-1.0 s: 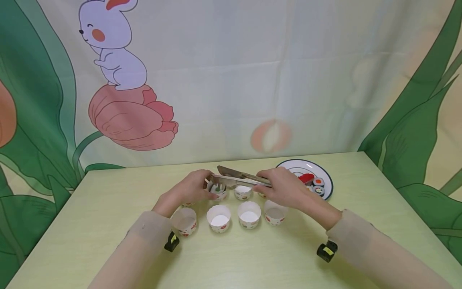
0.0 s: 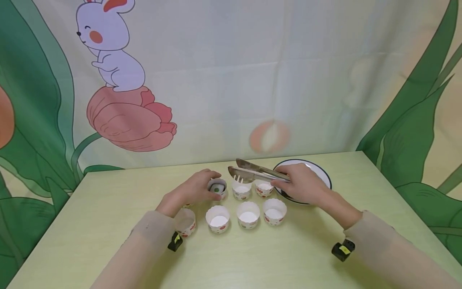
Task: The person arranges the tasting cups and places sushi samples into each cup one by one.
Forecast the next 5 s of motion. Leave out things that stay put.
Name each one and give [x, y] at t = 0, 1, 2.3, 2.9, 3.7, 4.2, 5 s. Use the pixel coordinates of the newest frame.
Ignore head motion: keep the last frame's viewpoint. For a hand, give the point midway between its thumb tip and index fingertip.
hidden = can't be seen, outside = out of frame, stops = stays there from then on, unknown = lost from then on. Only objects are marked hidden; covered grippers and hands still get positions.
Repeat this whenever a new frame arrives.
metal serving tongs: [258, 173] [280, 169] [302, 171] [302, 168] [305, 170] [303, 170] [300, 168]
seaweed-wrapped sushi with reddish-brown topping: hidden [284, 176] [284, 176] [286, 171] [286, 170] [286, 170] [281, 167]
left hand: [218, 181] [228, 178] [237, 180] stops
right hand: [263, 178] [279, 175] [302, 177] [300, 174] [303, 177] [302, 177] [299, 175]

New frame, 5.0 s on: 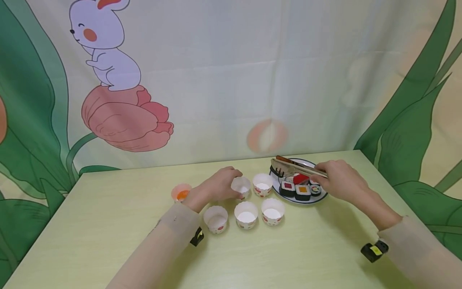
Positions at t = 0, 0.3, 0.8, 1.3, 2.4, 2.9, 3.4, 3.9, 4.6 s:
metal serving tongs: [298, 168] [295, 167] [287, 168] [278, 171] [267, 181] [266, 183] [267, 179] [275, 174] [289, 173]
seaweed-wrapped sushi with reddish-brown topping: [279, 167] [275, 166] [266, 165] [257, 170] [244, 179] [242, 182] [245, 188] [246, 184] [243, 185]
right hand: [297, 175] [294, 173] [288, 173] [280, 177] [270, 185] [268, 187] [270, 185] [274, 181] [288, 179]

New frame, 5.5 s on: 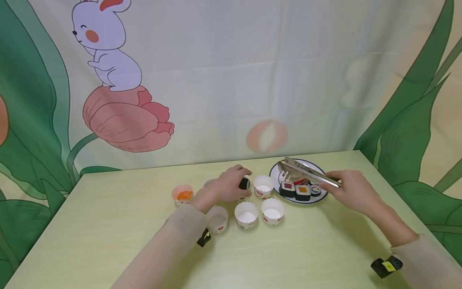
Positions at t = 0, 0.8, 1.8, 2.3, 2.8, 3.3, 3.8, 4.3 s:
metal serving tongs: [308, 173] [322, 183] [330, 189] [331, 190] [331, 191] [328, 190] [329, 190] [329, 186]
left hand: [244, 178] [248, 178] [253, 179] stops
right hand: [306, 178] [319, 185] [325, 190] [326, 192] [326, 192] [323, 191] [325, 190] [326, 186]

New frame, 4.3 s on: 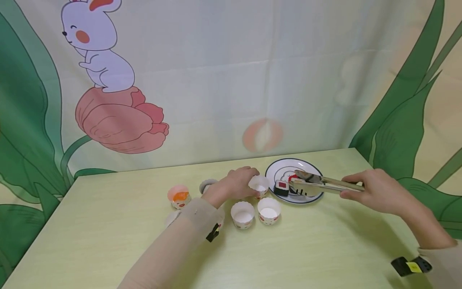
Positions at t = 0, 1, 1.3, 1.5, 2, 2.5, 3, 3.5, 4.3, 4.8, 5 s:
metal serving tongs: [325, 185] [305, 179] [299, 179] [295, 178] [289, 179] [287, 180] [286, 181] [287, 180] [297, 179] [301, 181] [302, 181]
square sushi roll with yellow center: [297, 186] [277, 182] [271, 181] [267, 180] [262, 181] [261, 182] [259, 183] stops
left hand: [251, 180] [252, 179] [252, 179] [252, 179] [251, 183] [252, 183] [252, 181] [251, 178] [245, 177] [238, 178] [235, 178]
right hand: [322, 184] [303, 181] [298, 181] [295, 180] [289, 178] [287, 180] [287, 180] [287, 180] [295, 181] [299, 183] [300, 183]

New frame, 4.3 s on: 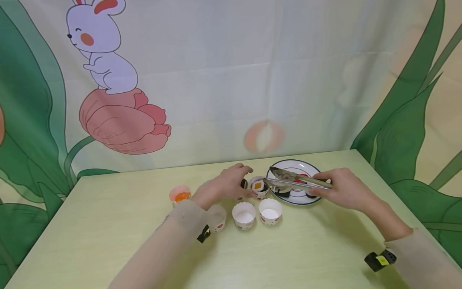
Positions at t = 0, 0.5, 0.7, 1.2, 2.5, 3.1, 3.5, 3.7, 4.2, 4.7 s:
metal serving tongs: [298, 181] [302, 182] [303, 182] [306, 182] [309, 185] [309, 185] [307, 185] stops
left hand: [246, 178] [239, 179] [236, 179] [225, 181] [186, 201] [183, 213] stops
right hand: [296, 183] [300, 184] stops

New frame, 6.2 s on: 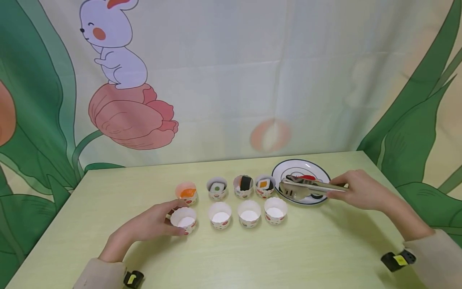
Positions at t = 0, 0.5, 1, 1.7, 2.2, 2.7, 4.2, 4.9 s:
metal serving tongs: [313, 186] [310, 179] [302, 179] [278, 189] [267, 191] [253, 194] [221, 204] [213, 206]
square sushi roll with red center: [288, 187] [283, 178] [274, 177] [250, 187] [239, 190] [226, 195] [195, 205] [188, 208]
right hand: [310, 188] [307, 184] [299, 183] [282, 190] [271, 192] [260, 196] [231, 201] [226, 205]

